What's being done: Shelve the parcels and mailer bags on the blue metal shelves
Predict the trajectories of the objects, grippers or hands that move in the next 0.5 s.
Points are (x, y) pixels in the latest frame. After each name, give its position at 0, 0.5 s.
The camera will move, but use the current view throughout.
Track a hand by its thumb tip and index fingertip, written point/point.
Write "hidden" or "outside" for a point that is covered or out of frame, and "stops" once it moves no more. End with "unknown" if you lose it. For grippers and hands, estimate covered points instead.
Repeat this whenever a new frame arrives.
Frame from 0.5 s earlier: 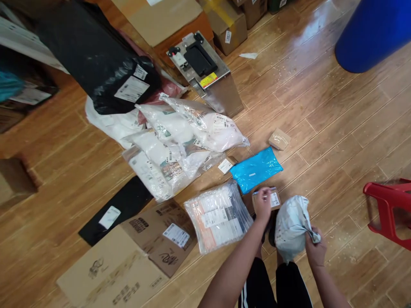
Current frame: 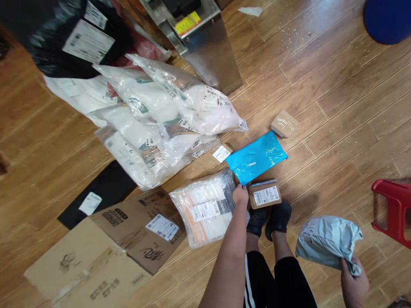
pale grey-white mailer bag: (328, 242) outside
bright blue mailer bag: (256, 158) (219, 279)
left hand: (243, 187)/(244, 188) (206, 235)/(209, 276)
right hand: (341, 259)/(343, 259) outside

